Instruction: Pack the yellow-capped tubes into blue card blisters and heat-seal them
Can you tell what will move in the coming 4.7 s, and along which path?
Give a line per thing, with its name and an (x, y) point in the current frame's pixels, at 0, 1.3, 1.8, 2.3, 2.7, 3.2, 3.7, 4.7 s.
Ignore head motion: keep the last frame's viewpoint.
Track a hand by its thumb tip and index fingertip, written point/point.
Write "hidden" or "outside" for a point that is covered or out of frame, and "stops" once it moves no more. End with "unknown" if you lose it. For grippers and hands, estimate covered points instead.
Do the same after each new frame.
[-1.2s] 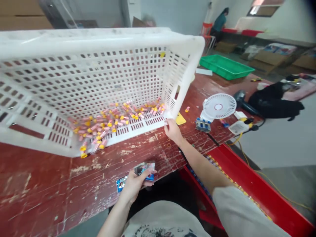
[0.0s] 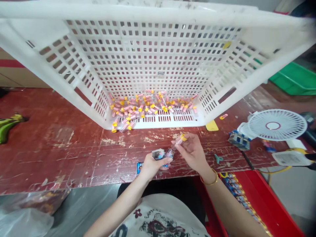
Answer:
stack of blue printed sleeves: (162, 157) (167, 159) (192, 175) (189, 171) (168, 164) (162, 159) (165, 162) (165, 160)
yellow-capped tube: (180, 140) (178, 155) outside outside hidden hidden hidden hidden
yellow-capped tube: hidden hidden hidden hidden hidden (194, 124) (185, 147) (174, 162)
left hand: (172, 158)/(168, 157) (176, 157)/(176, 159) (204, 178)/(200, 173) (201, 173)/(197, 168) (179, 164)/(177, 161) (170, 159)/(167, 156) (173, 160)/(173, 159) (176, 157)/(177, 155)
right hand: (178, 148)/(184, 140) (176, 162)/(179, 155) outside outside (195, 128)/(196, 125) (190, 128)/(194, 119) (184, 150)/(189, 143) (174, 166)/(175, 155)

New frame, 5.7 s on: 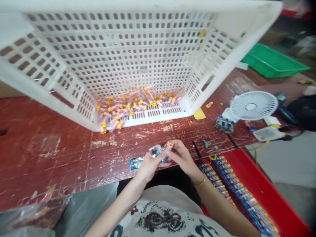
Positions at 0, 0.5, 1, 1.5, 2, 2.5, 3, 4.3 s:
stack of blue printed sleeves: (157, 153) (177, 160) (179, 160) (155, 159) (154, 153) (153, 152) (152, 154) (156, 152)
yellow-capped tube: (168, 148) outside outside hidden hidden hidden hidden hidden
yellow-capped tube: hidden hidden hidden hidden (174, 108) (164, 130) (159, 139) (165, 150)
left hand: (168, 151)/(168, 151) (188, 162)/(183, 157) (191, 162)/(186, 155) (164, 158)/(164, 158) (159, 152)/(161, 154) (162, 153)/(161, 154) (161, 149)/(164, 148) (167, 151)/(166, 151)
right hand: (167, 155)/(169, 147) (310, 218)/(308, 224) unknown

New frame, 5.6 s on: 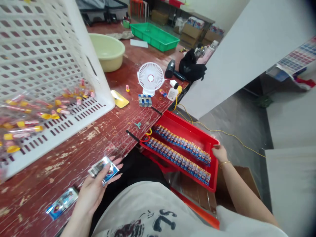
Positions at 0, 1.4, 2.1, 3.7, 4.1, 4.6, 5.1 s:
stack of blue printed sleeves: (104, 170) (61, 188) (55, 189) (114, 168) (116, 167) (78, 183) (74, 178)
yellow-capped tube: hidden outside outside (215, 157) (214, 156) hidden hidden
left hand: (113, 163)/(114, 156) (72, 180)/(76, 179) (61, 177)/(81, 170) (123, 159)/(124, 157) (124, 159)/(125, 155) (85, 173)/(94, 173) (78, 169)/(89, 169)

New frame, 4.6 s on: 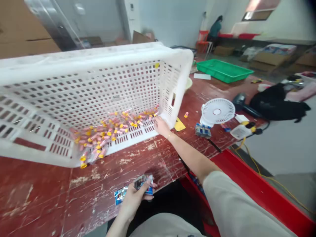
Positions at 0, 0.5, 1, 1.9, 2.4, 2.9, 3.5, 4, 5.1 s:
stack of blue printed sleeves: (144, 184) (141, 177) (132, 179) (135, 185) (139, 182) (154, 183) (170, 186) (168, 185) (141, 179)
yellow-capped tube: hidden (159, 136) (146, 137) (140, 173) (147, 172) (166, 174) outside hidden hidden
left hand: (152, 180)/(153, 181) (147, 172)/(150, 175) (137, 176)/(140, 177) (142, 177)/(148, 174) (146, 176)/(149, 178) (162, 179)/(164, 180) (180, 185)/(178, 181) (176, 185)/(175, 179) (147, 174)/(151, 174)
right hand: (153, 123)/(152, 121) (158, 133)/(159, 128) (142, 138)/(145, 136) (139, 181)/(144, 167) (143, 189)/(149, 169) (175, 169)/(175, 168) outside (249, 194)/(247, 191) (157, 161)/(159, 151)

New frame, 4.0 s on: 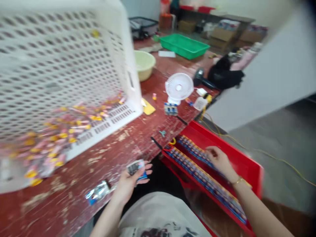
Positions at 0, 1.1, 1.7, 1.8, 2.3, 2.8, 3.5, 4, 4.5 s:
stack of blue printed sleeves: (137, 170) (107, 174) (106, 178) (105, 178) (106, 177) (109, 174) (124, 179) (116, 181) (89, 196)
yellow-capped tube: hidden (117, 148) (109, 158) (108, 161) (118, 166) (120, 164) (176, 152) hidden hidden
left hand: (144, 167)/(145, 162) (111, 168)/(118, 166) (115, 175)/(116, 175) (115, 173)/(118, 173) (114, 169)/(121, 166) (118, 170)/(122, 167) (130, 175)/(136, 169) (121, 174)/(126, 168) (92, 186)/(102, 181)
right hand: (206, 152)/(205, 150) (117, 151)/(120, 141) (110, 163)/(110, 153) (110, 163)/(112, 155) (113, 184)/(118, 161) (115, 183)/(120, 160) (175, 149)/(178, 150) (162, 152)/(165, 146) (87, 126)/(87, 120)

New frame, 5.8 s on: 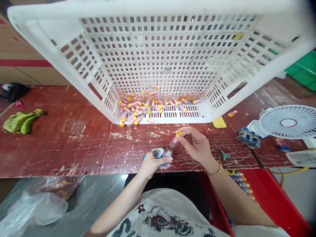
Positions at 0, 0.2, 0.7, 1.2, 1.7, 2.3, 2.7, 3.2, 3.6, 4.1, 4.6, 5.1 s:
stack of blue printed sleeves: (161, 156) (159, 155) (149, 153) (155, 158) (163, 165) (170, 165) (149, 173) (147, 164) (158, 162) (161, 159) (167, 161) (173, 161)
yellow-capped tube: (175, 140) (169, 145) (157, 153) (165, 154) (183, 155) (228, 185) hidden hidden hidden hidden hidden hidden
yellow-capped tube: (151, 120) (151, 120) (151, 120) (151, 120) (151, 120) (151, 120) (151, 120) (159, 148) (170, 149) (173, 157) (183, 158) (240, 193)
left hand: (172, 158)/(168, 156) (171, 156)/(169, 155) (156, 145)/(161, 149) (165, 157)/(166, 157) (169, 155)/(175, 161) (180, 164)/(180, 163) (157, 171)/(157, 169) (156, 165)/(153, 163) (170, 165)/(166, 164) (172, 156)/(173, 156) (177, 160)/(177, 160) (183, 163)/(182, 160)
right hand: (179, 139)/(179, 138) (173, 140)/(173, 140) (153, 167)/(157, 149) (158, 167)/(164, 150) (191, 157)/(192, 156) (229, 181)/(233, 185) (179, 164)/(179, 163) (160, 148)/(157, 139) (170, 153)/(174, 146) (164, 170)/(172, 152) (177, 164)/(182, 156) (238, 191)/(240, 195)

